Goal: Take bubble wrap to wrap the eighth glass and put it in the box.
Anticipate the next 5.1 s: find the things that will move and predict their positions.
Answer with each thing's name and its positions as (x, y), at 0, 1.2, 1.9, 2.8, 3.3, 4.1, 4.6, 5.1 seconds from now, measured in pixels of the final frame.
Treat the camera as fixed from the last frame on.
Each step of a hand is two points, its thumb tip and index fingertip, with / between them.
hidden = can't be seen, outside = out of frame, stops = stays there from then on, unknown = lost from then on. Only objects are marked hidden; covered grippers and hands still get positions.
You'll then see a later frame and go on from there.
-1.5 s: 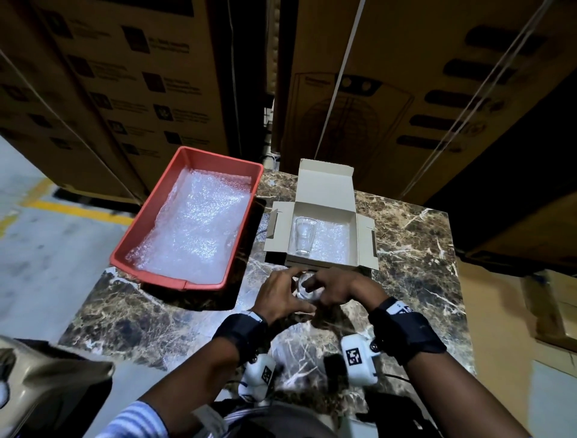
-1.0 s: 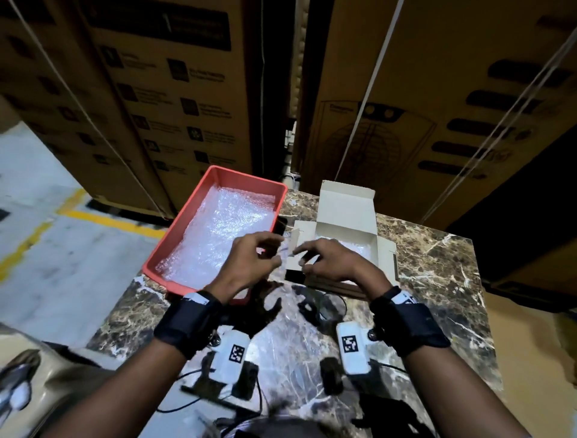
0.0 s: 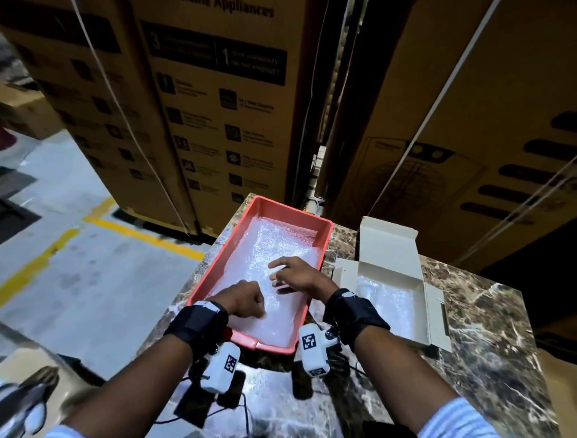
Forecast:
clear bubble wrap sheet: (269, 271) (378, 308) (519, 411) outside outside (524, 426) (508, 419) (502, 412)
left hand: (259, 316)/(257, 317) (366, 289)/(363, 272) (475, 397)/(467, 353) outside outside (479, 422)/(467, 414) (456, 417)/(449, 371) (465, 419)/(480, 393)
right hand: (277, 277)/(269, 271) (409, 284)/(407, 262) (533, 400)/(542, 390) outside outside (541, 430)/(538, 424) (528, 415)/(533, 420) (480, 418)/(479, 396)

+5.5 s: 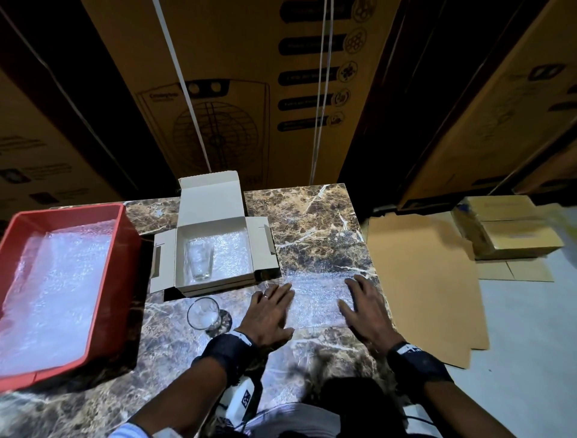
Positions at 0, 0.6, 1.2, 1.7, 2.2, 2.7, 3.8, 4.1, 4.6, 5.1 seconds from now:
clear bubble wrap sheet: (317, 301) (318, 301) (319, 329) (326, 323) (327, 323) (322, 326) (326, 326) (324, 324) (325, 327) (330, 326)
left hand: (294, 329)/(294, 287) (300, 337)/(304, 313) (294, 326)/(301, 319) (297, 315)/(299, 287) (299, 318)/(303, 296) (313, 351)/(317, 313) (306, 342)/(313, 331) (302, 331)/(307, 326) (298, 315)/(305, 309) (304, 308)/(299, 282)
right hand: (340, 301)/(346, 282) (333, 325)/(332, 327) (337, 346)/(336, 325) (354, 325)/(357, 335) (354, 328)/(361, 324) (326, 331)/(327, 323) (333, 349)/(337, 337) (342, 339)/(341, 343) (350, 347)/(347, 345) (360, 335)/(357, 343)

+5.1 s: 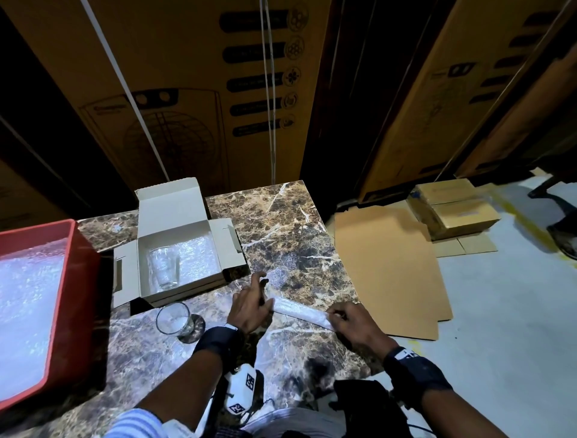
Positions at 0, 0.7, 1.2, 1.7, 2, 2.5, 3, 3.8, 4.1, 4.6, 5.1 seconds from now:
clear bubble wrap sheet: (301, 312) (308, 314) (309, 317) (300, 325) (301, 328) (283, 321) (285, 332) (290, 339) (289, 337) (288, 344) (285, 341)
left hand: (275, 300)/(267, 276) (284, 310)/(283, 304) (293, 328)/(298, 316) (298, 336)/(296, 321) (296, 327)/(291, 328) (289, 339)/(283, 318) (265, 332)/(269, 314) (288, 356)/(284, 325) (286, 356)/(282, 328) (291, 358)/(284, 346) (280, 344)/(269, 326)
right hand: (329, 315)/(327, 323) (330, 315)/(332, 315) (327, 332)/(327, 325) (322, 340)/(324, 340) (308, 343)/(298, 318) (290, 332)/(288, 332) (294, 332)/(301, 341) (287, 334)/(299, 330) (308, 350)/(293, 339) (290, 344)/(294, 346) (291, 336)/(286, 332)

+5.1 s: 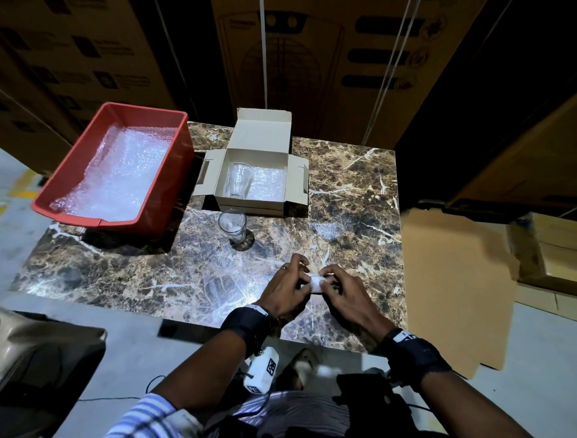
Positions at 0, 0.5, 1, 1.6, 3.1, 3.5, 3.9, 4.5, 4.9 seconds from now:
clear bubble wrap sheet: (316, 284) (314, 282) (315, 282) (303, 247) (220, 221) (226, 220) stops
left hand: (311, 285)/(307, 265) (311, 285)/(313, 271) (318, 284)/(310, 276) (297, 251)/(303, 244) (228, 237)/(231, 207) (231, 240)/(230, 211) (230, 240)/(230, 211) (229, 240)/(230, 214) (234, 240)/(230, 213)
right hand: (324, 282)/(320, 277) (317, 279)/(319, 280) (317, 282)/(315, 269) (306, 253)/(307, 247) (230, 225)/(230, 225) (239, 239)/(239, 231) (230, 241)/(236, 233) (239, 250)/(236, 238) (234, 240)/(233, 229)

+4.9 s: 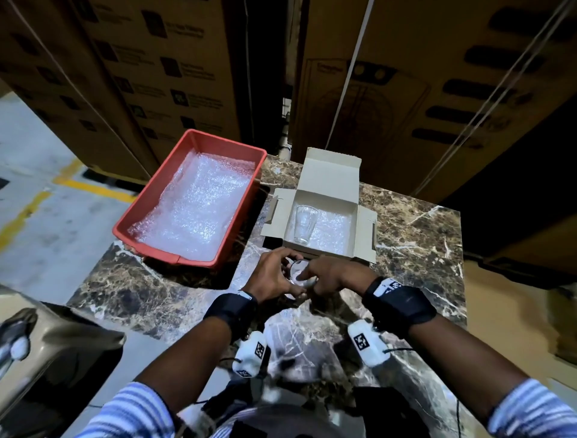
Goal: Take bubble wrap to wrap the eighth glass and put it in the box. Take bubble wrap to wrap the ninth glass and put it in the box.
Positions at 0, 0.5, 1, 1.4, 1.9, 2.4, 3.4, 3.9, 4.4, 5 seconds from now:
clear bubble wrap sheet: (197, 206) (197, 206) (197, 206) (197, 206) (197, 206) (200, 203) (228, 159) (330, 198) (397, 275) (388, 319)
left hand: (303, 294)/(302, 264) (302, 292)/(300, 263) (287, 287)/(296, 248) (248, 225)/(257, 210) (197, 222)/(200, 210) (184, 247)/(188, 246) (184, 129)/(221, 155) (292, 216)/(297, 208) (355, 270)/(361, 263) (352, 328)/(352, 294)
right hand: (305, 294)/(300, 278) (304, 300)/(298, 285) (310, 265)/(300, 264) (276, 226)/(266, 226) (213, 203)/(205, 204) (222, 220)/(211, 218) (257, 159)/(253, 166) (363, 190)/(354, 186) (438, 261)/(442, 268) (408, 336)/(437, 321)

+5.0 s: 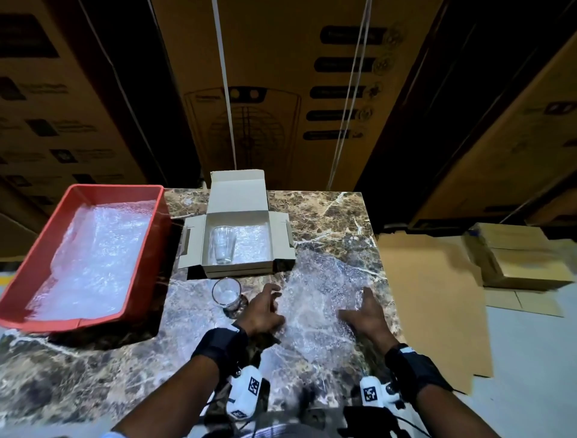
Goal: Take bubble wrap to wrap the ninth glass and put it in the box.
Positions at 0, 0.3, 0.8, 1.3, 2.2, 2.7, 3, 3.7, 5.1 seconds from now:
clear bubble wrap sheet: (317, 305) (326, 315) (329, 310) (327, 312) (333, 297) (335, 295) (335, 294) (333, 305) (334, 301)
left hand: (287, 326)/(281, 295) (287, 356)/(287, 320) (292, 340)/(291, 336) (302, 315)/(297, 322) (298, 303)/(299, 277) (308, 309)/(302, 271) (298, 300)/(300, 274) (306, 284)/(300, 272) (311, 339)/(314, 323)
right hand: (340, 314)/(361, 291) (339, 319)/(380, 286) (323, 330)/(327, 335) (347, 344)/(341, 335) (359, 310)/(369, 296) (365, 301)/(367, 298) (366, 297)/(368, 295) (362, 307)/(373, 297) (345, 328)/(342, 326)

